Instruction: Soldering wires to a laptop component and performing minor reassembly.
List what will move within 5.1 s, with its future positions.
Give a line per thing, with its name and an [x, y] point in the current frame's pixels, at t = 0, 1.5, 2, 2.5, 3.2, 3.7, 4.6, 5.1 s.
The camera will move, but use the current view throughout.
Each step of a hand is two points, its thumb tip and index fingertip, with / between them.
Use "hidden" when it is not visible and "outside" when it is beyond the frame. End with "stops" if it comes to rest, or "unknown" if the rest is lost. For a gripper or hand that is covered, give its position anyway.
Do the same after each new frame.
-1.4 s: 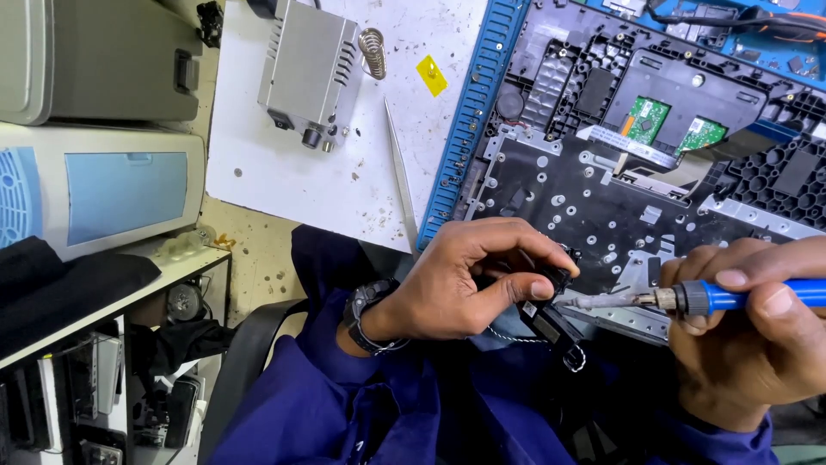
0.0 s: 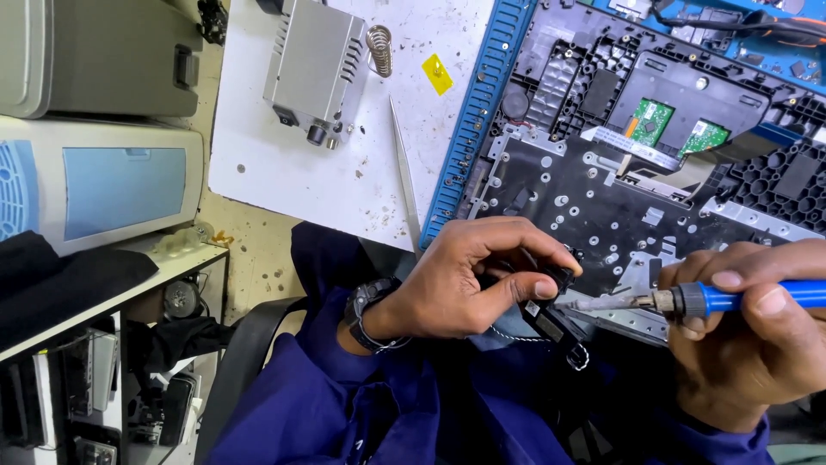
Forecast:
blue-handled soldering iron: [694, 300] [697, 297] [692, 297] [690, 297] [745, 304] outside outside hidden
black laptop speaker with twisted wires: [547, 316] [549, 317] [547, 317] [548, 317] [552, 322] outside outside hidden
left hand: [559, 283]/[574, 267] [560, 287]/[573, 268] [560, 287]/[573, 268] [559, 287]/[574, 271] [556, 290]/[567, 272] outside/[503, 455] outside unknown
right hand: [754, 290]/[726, 285] [760, 294]/[733, 286] [752, 291]/[721, 285] [751, 289]/[723, 284] [822, 303]/[778, 295] outside unknown

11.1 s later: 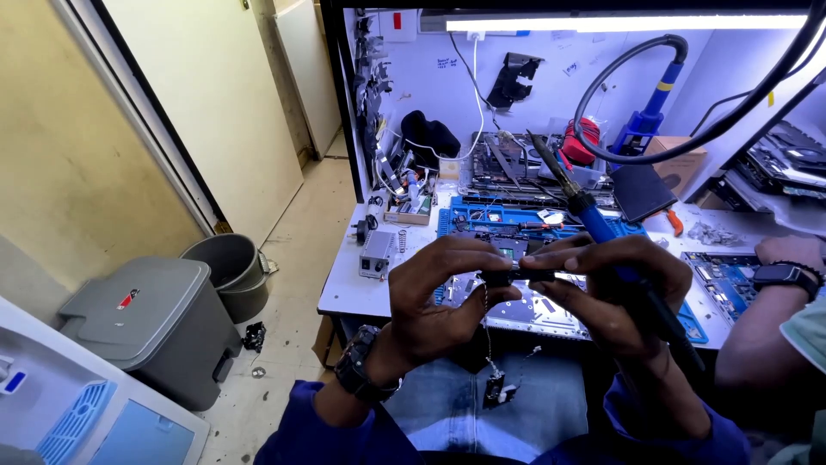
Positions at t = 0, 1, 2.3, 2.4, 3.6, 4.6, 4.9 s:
blue-handled soldering iron: [594, 222] [599, 233] [640, 281] [639, 283] [631, 342] [567, 388] [564, 386]
black laptop speaker with twisted wires: [518, 275] [520, 288] [486, 292] [489, 296] [504, 379] [498, 407] [499, 405]
left hand: [522, 292]/[504, 263] [497, 285]/[504, 286] [475, 274]/[480, 265] [479, 278]/[483, 269] [492, 353]/[495, 358] [495, 405]/[479, 387] [494, 399]/[480, 385]
right hand: [538, 288]/[572, 266] [543, 301]/[575, 288] [654, 299]/[634, 286] [623, 296]/[622, 302] [647, 335]/[630, 330] [577, 376]/[575, 378] [575, 374]/[571, 376]

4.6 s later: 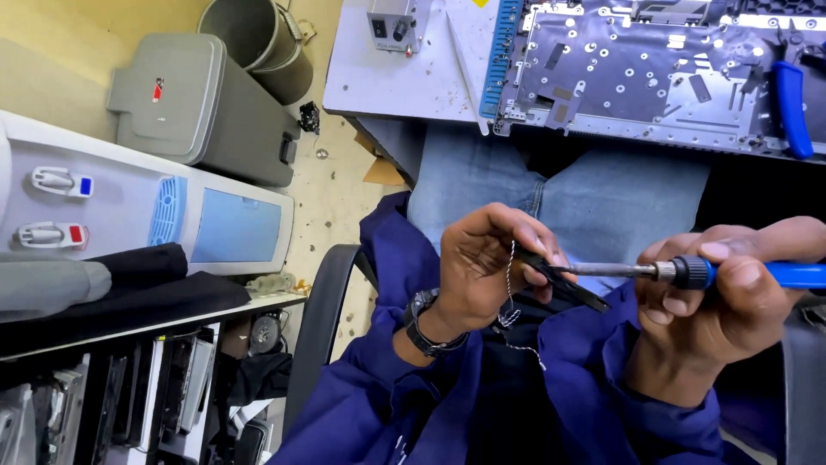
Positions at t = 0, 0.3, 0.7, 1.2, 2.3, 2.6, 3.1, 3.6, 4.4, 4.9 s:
blue-handled soldering iron: [697, 273] [692, 270] [690, 269] [687, 266] stops
left hand: [555, 274]/[535, 248] [555, 267]/[537, 244] [553, 266]/[535, 246] [541, 261]/[530, 240] [541, 268]/[525, 246] stops
right hand: [728, 258]/[721, 258] [726, 257]/[715, 255] [720, 255]/[713, 252] [723, 265]/[695, 244] [712, 265]/[684, 245] [719, 268]/[688, 247] [712, 263]/[697, 250] [715, 262]/[695, 248] [722, 262]/[688, 242] [706, 256]/[696, 248]

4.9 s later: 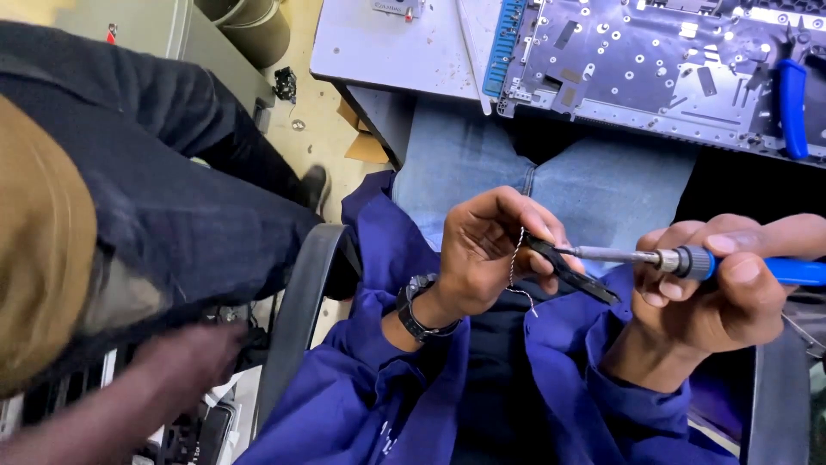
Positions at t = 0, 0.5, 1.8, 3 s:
blue-handled soldering iron: [700, 264] [698, 264] [799, 254] [676, 207]
left hand: [558, 260]/[539, 241] [556, 261]/[538, 239] [534, 258]/[530, 226] [551, 226]/[548, 206]
right hand: [727, 254]/[718, 245] [731, 260]/[711, 240] outside/[808, 243] [709, 285]/[657, 240]

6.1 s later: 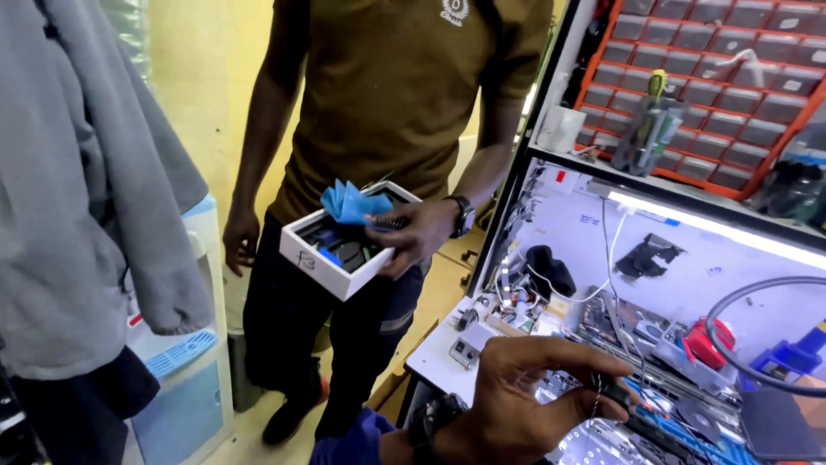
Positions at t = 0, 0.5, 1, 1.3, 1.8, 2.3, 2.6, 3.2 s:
black laptop speaker with twisted wires: [632, 411] [650, 429] [650, 408] [602, 440] outside outside stops
left hand: [618, 398]/[624, 365] [634, 420]/[627, 389] [638, 398]/[620, 372] [585, 424]/[577, 409] outside outside outside outside

